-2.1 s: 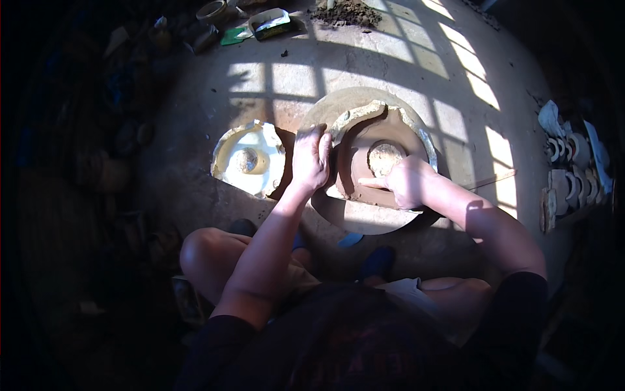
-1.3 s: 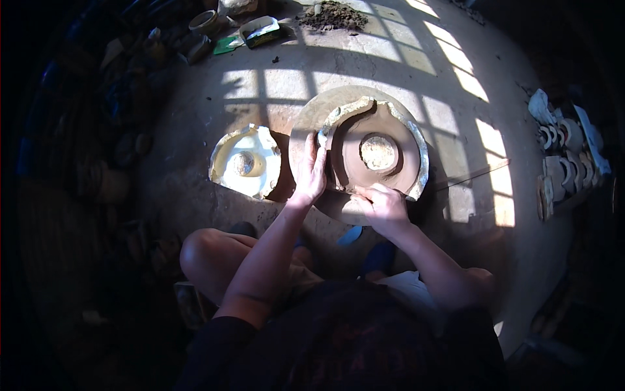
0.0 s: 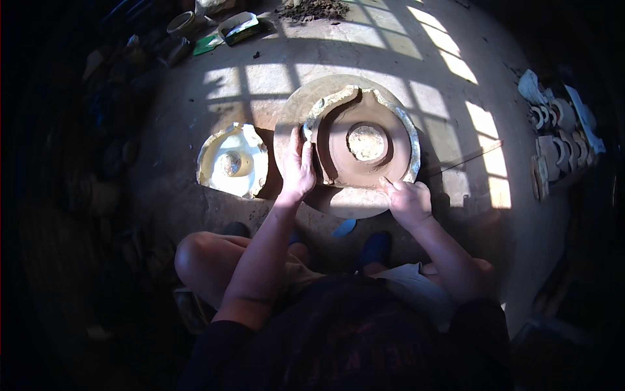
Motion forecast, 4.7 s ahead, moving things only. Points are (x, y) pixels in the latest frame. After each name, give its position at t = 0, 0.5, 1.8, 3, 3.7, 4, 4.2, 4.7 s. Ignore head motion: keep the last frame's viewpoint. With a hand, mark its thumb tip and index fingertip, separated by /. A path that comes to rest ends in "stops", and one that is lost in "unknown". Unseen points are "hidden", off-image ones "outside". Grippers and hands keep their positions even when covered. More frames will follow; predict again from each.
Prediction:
clay-lined plaster mold half: (364, 143) (371, 142) (380, 145) (403, 160) (155, 255) (110, 233) (133, 230) (156, 222)
left hand: (310, 143)/(299, 125) (317, 154)/(300, 135) (328, 171)/(302, 151) (328, 123)/(331, 118) (194, 183)/(195, 164) (126, 206)/(127, 197) (133, 217)/(135, 210) (155, 222)/(158, 221)
right hand: (385, 193)/(384, 182) (373, 203)/(384, 173) (397, 194)/(404, 163) (433, 219)/(431, 207) (480, 220)/(478, 211) (471, 213)/(470, 205) (470, 214)/(469, 208) (484, 220)/(484, 222)

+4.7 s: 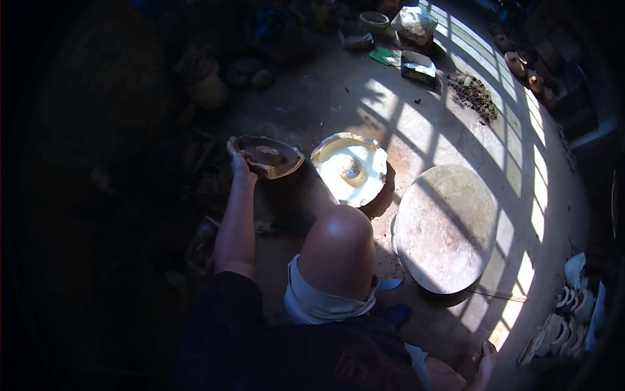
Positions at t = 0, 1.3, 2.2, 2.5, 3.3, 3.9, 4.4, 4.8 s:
clay-lined plaster mold half: (266, 156) (271, 171) stops
empty white plaster mold half: (350, 168) (350, 168) (348, 168) (355, 166) (466, 228) (464, 237) stops
left hand: (244, 151)/(246, 153) (260, 195)/(246, 205) (336, 147)/(329, 146) (332, 143)/(331, 139) (424, 184)/(421, 178) (432, 203)/(420, 195) (476, 342)/(495, 318) (507, 323)/(509, 304)
right hand: (486, 341)/(484, 342) (477, 338)/(476, 337) (457, 356)/(458, 353) (461, 360)/(465, 356) (471, 255)/(493, 246) (472, 260)/(495, 257) (434, 328)/(451, 313) (510, 325)/(506, 306)

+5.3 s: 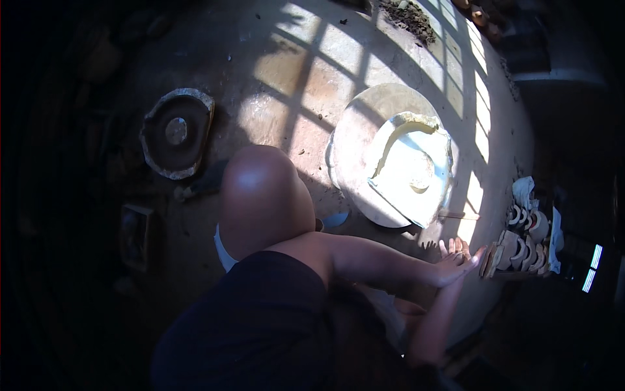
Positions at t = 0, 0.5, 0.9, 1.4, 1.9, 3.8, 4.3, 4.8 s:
empty white plaster mold half: (414, 169) (414, 169) (414, 169) (414, 169) (414, 169) (391, 169) (425, 182) (413, 176)
gray cloth dusting pouch: (204, 183) (204, 183) (204, 183) (204, 183) (204, 183) (430, 233) (442, 226) (434, 220)
left hand: (462, 250)/(454, 234) (453, 247)/(449, 233) (437, 217)/(439, 225) (467, 231)/(462, 226) (300, 92)/(285, 86) (371, 136)/(358, 123) (391, 152)/(397, 134) (386, 140)/(385, 124)
right hand: (470, 242)/(451, 235) (457, 244)/(438, 233) (425, 249)/(415, 238) (447, 257)/(455, 243) (417, 243)/(420, 238) (447, 233)/(443, 226) (463, 225)/(454, 217) (461, 217)/(456, 208)

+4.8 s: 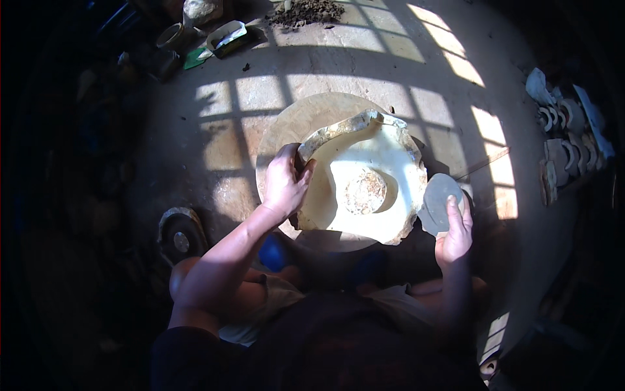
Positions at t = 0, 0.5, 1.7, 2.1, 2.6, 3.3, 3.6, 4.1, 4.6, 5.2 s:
empty white plaster mold half: (362, 183) (354, 174) (363, 167) (360, 168) (361, 163) (353, 158) (346, 155) (357, 162) (355, 173) (341, 185)
gray cloth dusting pouch: (440, 203) (360, 143) (417, 154) (376, 203) (380, 196) (376, 164) (357, 156) (382, 224) (397, 207) (372, 199)
left hand: (311, 165)/(301, 150) (305, 162)/(294, 157) (297, 163)/(296, 167) (302, 178)/(298, 177) (307, 174)/(297, 171) (315, 178)/(305, 170) (316, 185)/(306, 171) (305, 167)/(297, 166) (310, 188)/(290, 165) (294, 176)/(277, 162)
right hand: (452, 199)/(449, 184) (377, 155)/(368, 131) (420, 172)/(423, 152) (394, 206)/(401, 192) (403, 196)/(410, 185) (376, 180)/(383, 167) (363, 167)/(368, 157) (404, 212)/(407, 201) (427, 192)/(416, 178) (400, 211)/(394, 202)

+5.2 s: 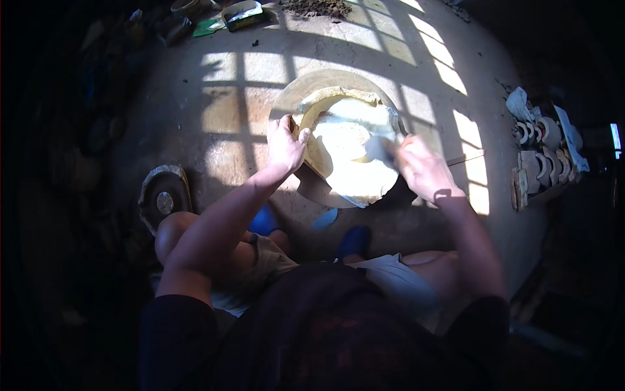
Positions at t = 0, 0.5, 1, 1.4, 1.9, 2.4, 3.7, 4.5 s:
empty white plaster mold half: (349, 145) (339, 139) (342, 133) (340, 127) (342, 125) (331, 147) (348, 143) (377, 114)
gray cloth dusting pouch: (384, 150) (388, 141) (409, 113) (382, 95) (373, 111) (290, 109) hidden hidden
left hand: (307, 131)/(291, 118) (350, 204)/(352, 184) (323, 192)/(329, 183) (303, 173)/(305, 169) (292, 153)/(289, 156) (287, 99)/(287, 91) (332, 101)/(312, 104) (320, 61)/(315, 72)
right hand: (404, 165)/(400, 156) (408, 139)/(403, 123) (423, 122)/(425, 106) (397, 106)/(391, 93) (381, 99)/(374, 94) (317, 109)/(309, 79) (380, 165)/(380, 165) (425, 129)/(426, 123)

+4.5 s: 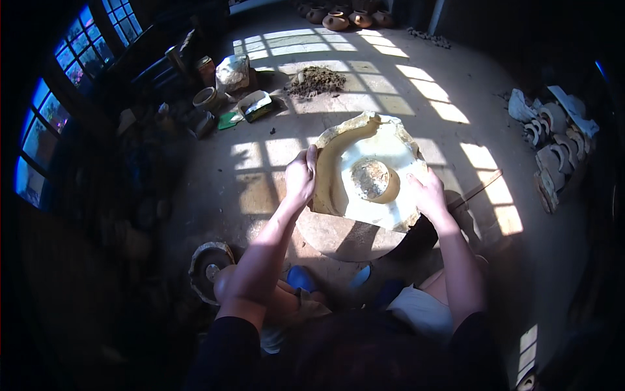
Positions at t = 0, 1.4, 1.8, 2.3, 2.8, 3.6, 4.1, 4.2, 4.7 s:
empty white plaster mold half: (369, 176) (371, 204) (371, 204) (371, 204) (371, 204) (371, 204) (371, 204) (361, 200) (354, 200)
blue plastic scraper: (361, 277) (361, 277) (361, 277) (361, 277) (361, 277) (359, 280) (357, 284) (381, 284) (506, 266)
left hand: (312, 148)/(313, 156) (291, 169)/(284, 174) (280, 189)/(271, 192) (269, 192)/(264, 196) (275, 226)/(272, 227) (206, 260)/(199, 249) (314, 193)/(301, 185) (320, 193)/(309, 187) (306, 191)/(302, 190)
right hand: (410, 176)/(412, 170) (481, 238)/(484, 240) (424, 303)/(423, 307) (457, 316)/(457, 316) (511, 301)/(515, 300) (367, 283)/(361, 279) (362, 283)/(359, 280) (370, 281)/(368, 278) (504, 274)/(505, 276)

